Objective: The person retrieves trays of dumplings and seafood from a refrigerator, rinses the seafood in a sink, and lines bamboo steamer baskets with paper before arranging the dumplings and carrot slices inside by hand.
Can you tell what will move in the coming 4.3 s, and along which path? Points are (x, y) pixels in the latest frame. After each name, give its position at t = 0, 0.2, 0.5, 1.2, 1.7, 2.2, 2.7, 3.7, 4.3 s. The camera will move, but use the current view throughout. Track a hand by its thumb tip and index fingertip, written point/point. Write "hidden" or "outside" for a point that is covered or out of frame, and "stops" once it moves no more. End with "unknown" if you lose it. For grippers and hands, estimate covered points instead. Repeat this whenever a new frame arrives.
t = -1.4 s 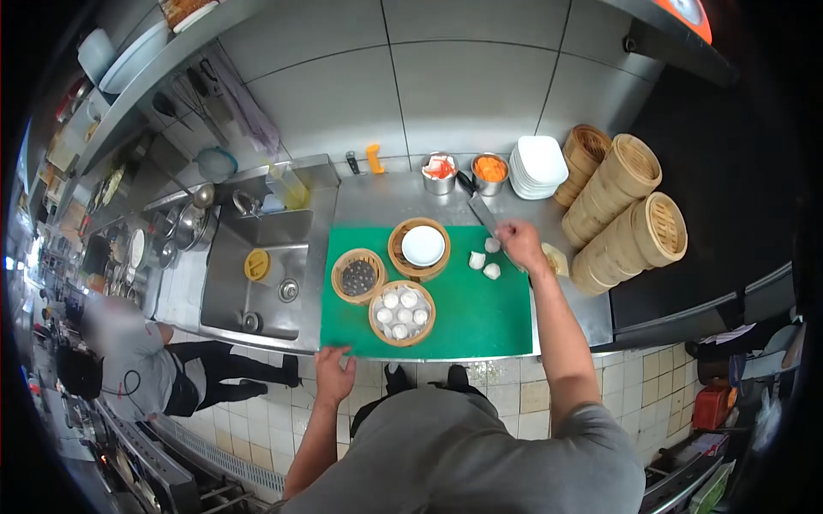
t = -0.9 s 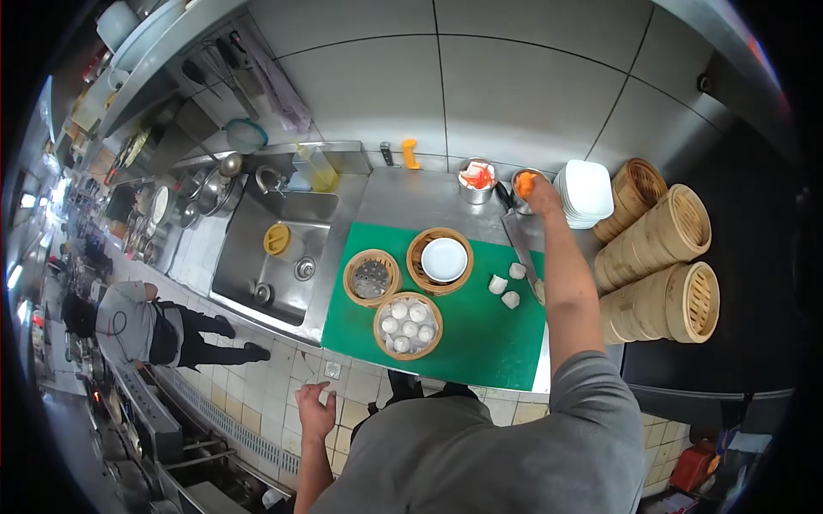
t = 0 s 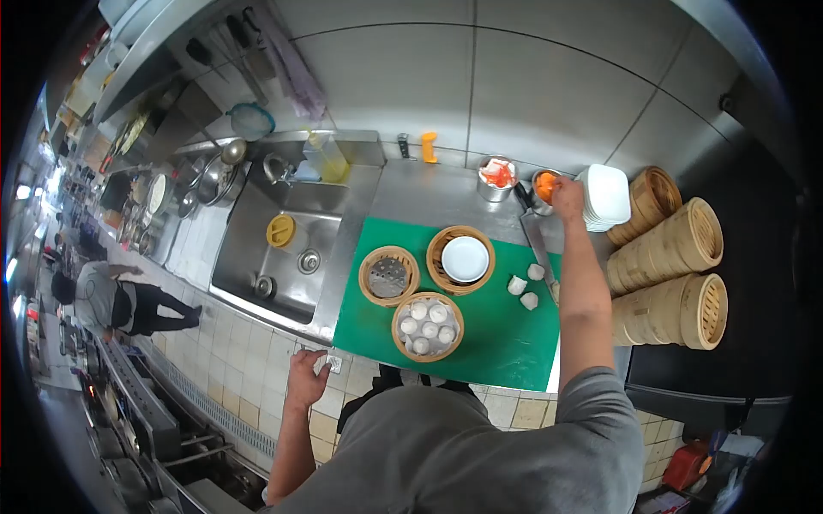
white dumpling: (529, 301) (529, 301) (529, 301) (529, 301) (529, 301) (529, 301) (529, 301) (526, 304) (444, 277)
round carrot slice: hidden hidden hidden (511, 177) (381, 286) stops
left hand: (327, 368)/(324, 354) (317, 371)/(312, 359) (314, 384)/(307, 372) (329, 349)/(325, 334) (371, 295)/(369, 284) (368, 284)/(366, 270) (371, 282)/(372, 271) (380, 285)/(386, 272) (377, 286)/(376, 271)
right hand: (555, 185)/(556, 180) (548, 190)/(556, 190) (555, 180)/(562, 182) (509, 185)/(512, 182) (392, 279)/(390, 278) (400, 272)/(394, 262) (398, 284)/(395, 281) (520, 311)/(531, 292) (436, 289)/(441, 269)

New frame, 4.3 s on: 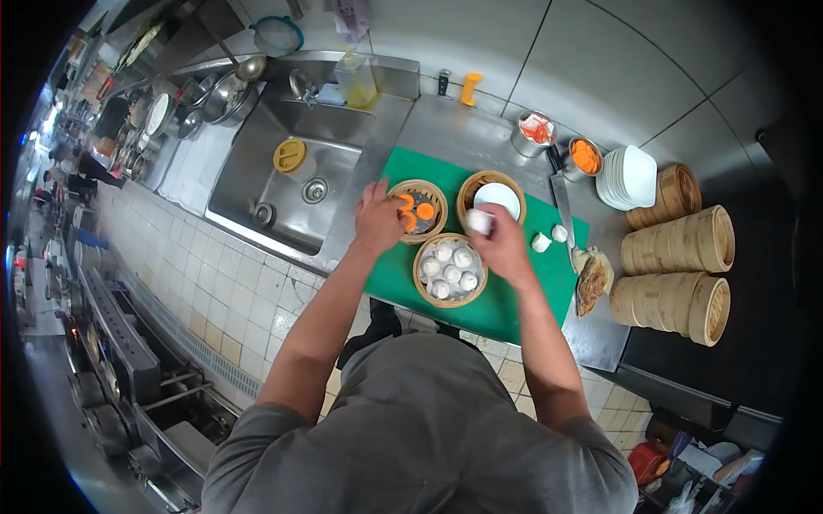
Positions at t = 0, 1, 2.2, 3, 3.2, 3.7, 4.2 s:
white dumpling: (480, 221) hidden (425, 208) stops
white dumpling: (540, 242) (539, 243) (405, 201) stops
white dumpling: (559, 233) (559, 233) (559, 233) (545, 250) (520, 239) (435, 243) (428, 252)
left hand: (404, 220)/(404, 204) (454, 228)/(460, 202) (404, 215)/(403, 195) (397, 211)/(418, 192) (404, 212)/(424, 192) (436, 257)/(429, 234) (435, 262)/(428, 241)
right hand: (474, 231)/(481, 211) (533, 254)/(546, 235) (562, 258)/(576, 238) (548, 250)/(550, 240) (535, 243)/(527, 227) (436, 249)/(442, 234) (434, 258)/(440, 248)

